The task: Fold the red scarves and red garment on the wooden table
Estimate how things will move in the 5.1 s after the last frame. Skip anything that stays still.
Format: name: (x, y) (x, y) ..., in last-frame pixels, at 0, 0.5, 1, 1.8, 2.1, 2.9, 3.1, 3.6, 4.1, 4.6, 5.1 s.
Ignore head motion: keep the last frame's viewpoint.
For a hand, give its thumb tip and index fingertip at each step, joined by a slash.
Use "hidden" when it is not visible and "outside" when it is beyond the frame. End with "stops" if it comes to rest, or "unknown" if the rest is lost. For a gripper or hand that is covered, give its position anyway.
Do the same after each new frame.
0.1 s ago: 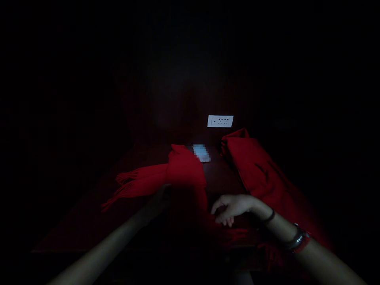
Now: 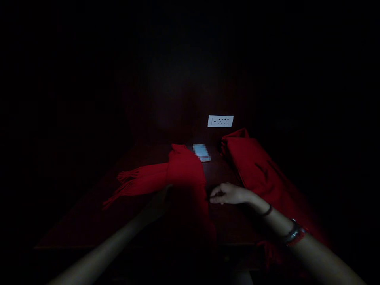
red fringed scarf: (184, 184) (188, 185) (187, 181) (187, 179) (188, 178) (189, 177) (189, 178) (189, 178) (187, 173) (188, 174) (190, 171)
left hand: (169, 198)/(173, 183) (176, 179)/(178, 176) (178, 177)/(179, 180) (179, 183)/(181, 185) (175, 159)/(174, 163) (186, 181)/(179, 166) (186, 187)/(179, 168) (181, 154)/(180, 150) unknown
right hand: (210, 203)/(210, 204) (208, 174)/(205, 172) (199, 175)/(196, 174) (197, 177)/(196, 179) (198, 161)/(197, 160) (193, 174)/(191, 164) (194, 177)/(192, 167) (202, 155)/(201, 154) (191, 156)/(186, 156) (191, 149)/(195, 147) (201, 144)/(200, 144)

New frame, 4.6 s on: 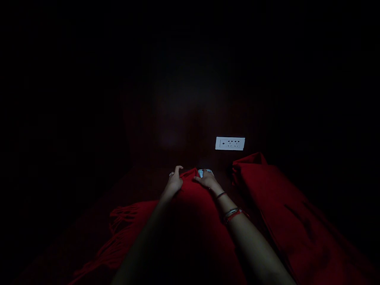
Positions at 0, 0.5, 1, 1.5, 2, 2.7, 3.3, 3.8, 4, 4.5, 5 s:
left hand: (178, 179)/(182, 169) (182, 173)/(182, 176) (180, 179)/(185, 177) (180, 178)/(185, 174) (177, 179)/(177, 181) (180, 175)/(184, 168) (179, 180)/(183, 174) (182, 179)/(185, 171) (183, 178)/(185, 171) (183, 173)/(183, 176) (177, 174)/(177, 177)
right hand: (196, 177)/(200, 173) (208, 171)/(206, 171) (212, 172)/(209, 171) (202, 169)/(201, 170) (208, 178)/(206, 173) (210, 173)/(206, 167) (211, 180)/(210, 177) (202, 174)/(203, 170) (204, 172)/(204, 164) (194, 172)/(193, 167) (201, 171)/(202, 169)

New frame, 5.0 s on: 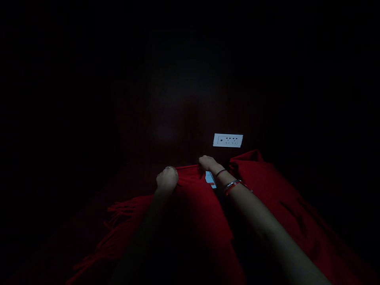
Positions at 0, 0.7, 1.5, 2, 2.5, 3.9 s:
left hand: (175, 172)/(175, 175) (179, 179)/(180, 179) (177, 180)/(185, 176) (177, 178)/(180, 169) (175, 174)/(178, 167) (175, 175)/(180, 169)
right hand: (199, 169)/(199, 167) (189, 183)/(189, 183) (204, 170)/(208, 168) (205, 173)/(206, 172) (207, 174)/(206, 172) (190, 167)/(192, 167)

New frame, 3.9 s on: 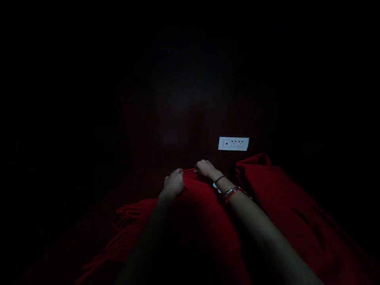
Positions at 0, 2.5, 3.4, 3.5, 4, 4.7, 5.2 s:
left hand: (180, 178)/(185, 173) (179, 180)/(181, 180) (181, 180)/(180, 181) (180, 180)/(180, 181) (179, 180)/(179, 182) (183, 176)/(181, 175) (180, 176)/(179, 171)

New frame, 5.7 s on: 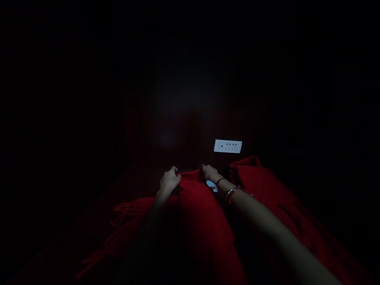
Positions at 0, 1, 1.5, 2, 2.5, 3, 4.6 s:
red fringed scarf: (194, 212) (195, 211) (194, 211) (195, 213) (195, 215) (189, 226) (196, 224)
left hand: (179, 175)/(177, 172) (178, 176)/(178, 173) (177, 176)/(177, 174) (183, 175)/(180, 172) (186, 171)/(183, 167) (147, 210)/(141, 198) (164, 196)/(168, 193)

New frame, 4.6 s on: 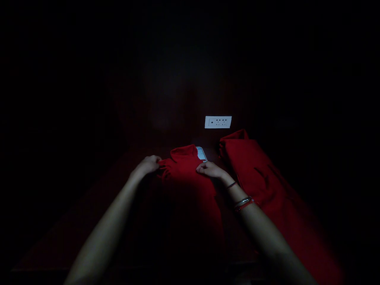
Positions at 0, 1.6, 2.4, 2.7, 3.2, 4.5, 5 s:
red fringed scarf: (187, 186) (184, 181) (179, 179) (180, 181) (181, 180) (197, 190) (198, 187)
right hand: (199, 171)/(198, 174) (200, 169)/(196, 159) (198, 161)/(201, 161) (198, 157)/(201, 157) (197, 153)/(199, 151) (273, 139)/(271, 140) (232, 152)/(230, 149)

